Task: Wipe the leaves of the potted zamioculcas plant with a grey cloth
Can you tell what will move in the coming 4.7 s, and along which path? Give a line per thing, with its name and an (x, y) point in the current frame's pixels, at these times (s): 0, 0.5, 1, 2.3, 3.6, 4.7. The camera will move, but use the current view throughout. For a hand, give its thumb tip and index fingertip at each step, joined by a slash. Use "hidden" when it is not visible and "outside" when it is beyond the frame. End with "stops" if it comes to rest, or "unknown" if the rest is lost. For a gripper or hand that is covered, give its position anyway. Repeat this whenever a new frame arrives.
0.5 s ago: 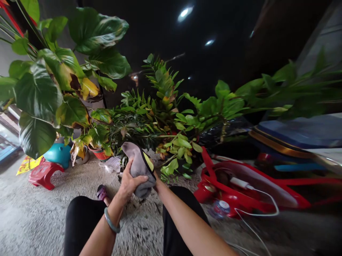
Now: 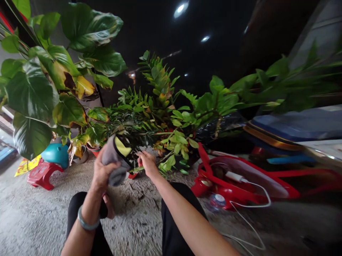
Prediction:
grey cloth with yellow underside: (116, 158) (123, 156) (131, 154) (119, 166) (134, 163) (110, 150)

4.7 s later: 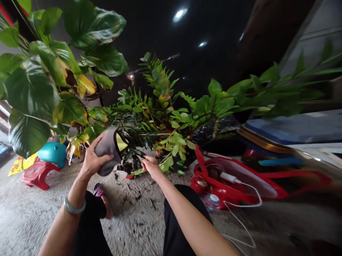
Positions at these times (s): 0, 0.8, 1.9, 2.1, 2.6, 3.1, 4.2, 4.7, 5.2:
grey cloth with yellow underside: (110, 149) (119, 165) (132, 174) (114, 145) (108, 149) (119, 161) (116, 154) (137, 156) (136, 159)
left hand: (113, 156)/(106, 138) (119, 171)/(117, 152) (127, 183)/(134, 159) (117, 158)/(112, 137) (112, 157)/(105, 139) (120, 169)/(114, 150) (121, 162)/(111, 143) (136, 165)/(136, 142) (133, 168)/(136, 146)

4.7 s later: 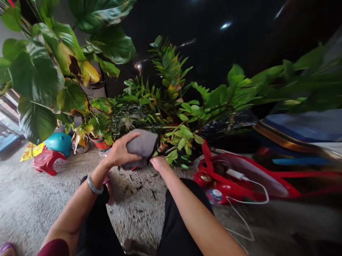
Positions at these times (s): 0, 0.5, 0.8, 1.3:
grey cloth with yellow underside: (141, 148) (140, 150) (124, 141) (115, 147)
left hand: (139, 157)/(141, 134) (136, 159)/(140, 138) (125, 155)/(122, 137) (119, 157)/(114, 141)

